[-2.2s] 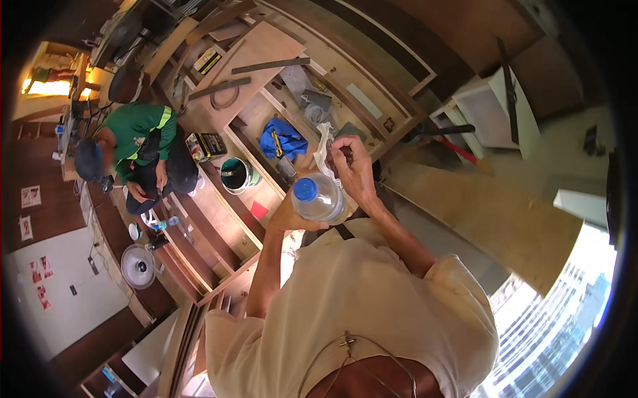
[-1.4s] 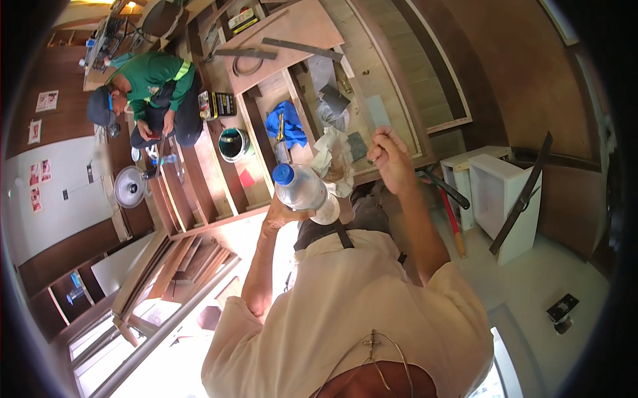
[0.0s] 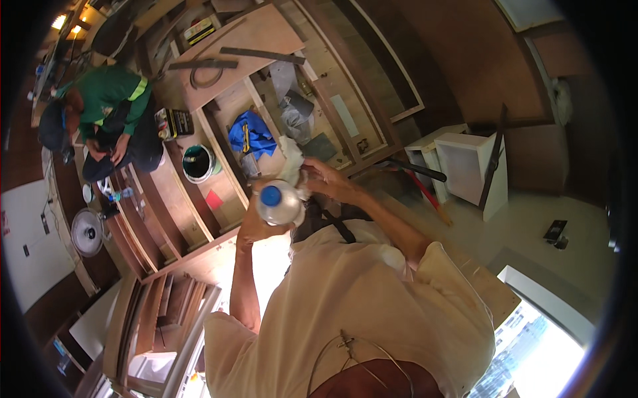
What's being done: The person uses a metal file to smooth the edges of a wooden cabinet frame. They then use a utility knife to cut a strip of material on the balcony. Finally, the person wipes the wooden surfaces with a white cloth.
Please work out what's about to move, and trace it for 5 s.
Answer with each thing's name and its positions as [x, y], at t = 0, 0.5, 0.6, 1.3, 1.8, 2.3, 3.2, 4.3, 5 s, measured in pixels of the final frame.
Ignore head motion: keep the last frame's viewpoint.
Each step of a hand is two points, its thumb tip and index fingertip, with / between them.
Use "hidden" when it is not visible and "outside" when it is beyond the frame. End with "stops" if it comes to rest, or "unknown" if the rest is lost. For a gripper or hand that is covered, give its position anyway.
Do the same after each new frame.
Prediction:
clear plastic bottle with blue cap: [279, 203] [373, 168] [384, 157] [451, 115] [488, 96] [442, 13] outside outside outside
white cloth: [291, 161] [358, 129] [369, 119] [453, 93] [486, 126] [447, 7] outside outside outside
left hand: [294, 228]/[280, 186] [375, 198]/[378, 150] [390, 185]/[387, 137] [456, 145]/[453, 100] [488, 116]/[492, 89] [447, 20]/[443, 10] outside outside outside
right hand: [310, 180]/[298, 163] [380, 135]/[363, 130] [385, 128]/[371, 122] [457, 99]/[445, 87] [498, 124]/[487, 118] [453, 6]/[449, 9] outside outside outside

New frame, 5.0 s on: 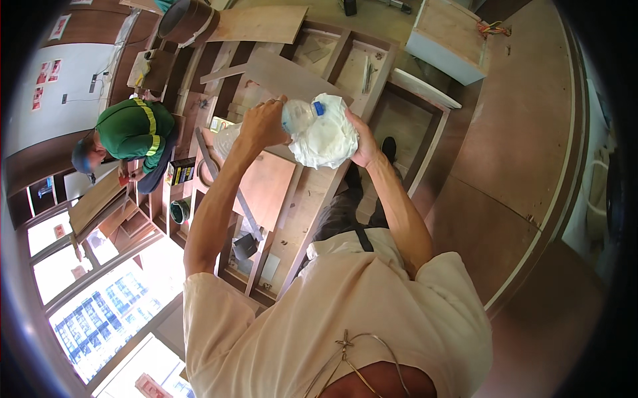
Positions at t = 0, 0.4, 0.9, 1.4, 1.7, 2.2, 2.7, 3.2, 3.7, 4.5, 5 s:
clear plastic bottle with blue cap: [298, 116] [306, 95] [320, 81] [337, 96] [334, 122] [317, 152] [320, 154] [323, 157] [320, 159] [312, 164] [312, 164]
white cloth: [326, 136] [338, 112] [352, 97] [362, 109] [393, 115] [389, 71] [388, 78] [397, 90] [396, 101] [409, 65] [395, 60]
left hand: [284, 139]/[283, 101] [293, 121]/[288, 89] [307, 105]/[300, 76] [340, 118]/[324, 96] [347, 137]/[328, 126] [331, 165]/[312, 156] [335, 168]/[317, 159] [345, 170]/[325, 161] [343, 168]/[323, 159] [331, 213]/[325, 222] [340, 210]/[336, 218]
right hand: [348, 108]/[327, 108] [352, 82]/[330, 88] [363, 68]/[342, 77] [363, 94]/[353, 98] [392, 103]/[391, 109] [385, 79]/[389, 77] [387, 88]/[385, 86] [397, 94]/[394, 92] [396, 95]/[391, 94] [395, 63]/[397, 59] [397, 58]/[394, 57]

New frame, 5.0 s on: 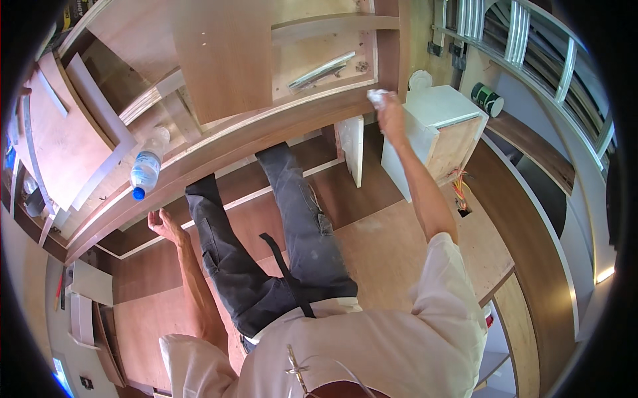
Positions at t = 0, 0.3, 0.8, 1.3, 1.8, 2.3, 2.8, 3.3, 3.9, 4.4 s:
white cloth: [378, 99] [375, 118] [404, 123] [302, 126] [319, 118] [270, 144] [227, 156] [268, 147] [268, 154] [250, 155]
left hand: [161, 208]/[152, 211] [221, 200]/[213, 187] [335, 142]/[333, 119] [252, 185]/[246, 178] [237, 195]/[233, 188] [212, 199]/[208, 192] [166, 208]/[166, 202] [207, 189]/[205, 180] [236, 151]/[234, 146] [230, 158]/[228, 149]
right hand: [383, 102]/[383, 95] [372, 106]/[373, 100] [403, 102]/[406, 97] [295, 138]/[286, 130] [287, 120]/[295, 118] [256, 152]/[257, 140] [218, 168]/[209, 160] [273, 139]/[281, 135] [275, 142]/[280, 142] [252, 146]/[258, 143]

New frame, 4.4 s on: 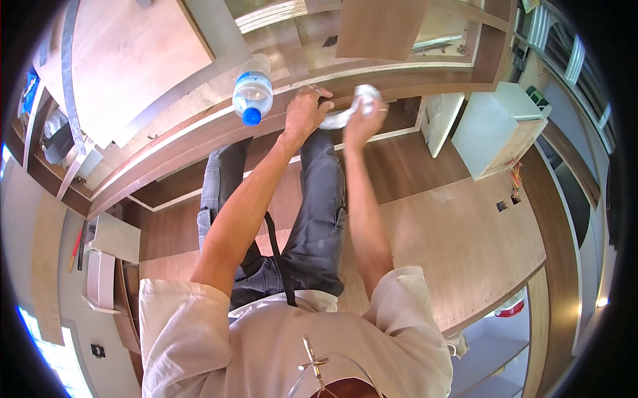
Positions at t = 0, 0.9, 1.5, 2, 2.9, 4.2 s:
white cloth: [355, 106] [348, 107] [386, 103] [385, 105] [367, 110] [396, 107]
left hand: [331, 106]/[328, 96] [330, 105]/[326, 97] [329, 105]/[327, 98] [336, 105]/[331, 95] [338, 107]/[343, 92] [339, 109]/[332, 85]
right hand: [359, 98]/[365, 96] [347, 103]/[353, 100] [394, 96]/[399, 96] [386, 97]/[390, 96] [367, 101]/[373, 99] [399, 94]/[399, 89]

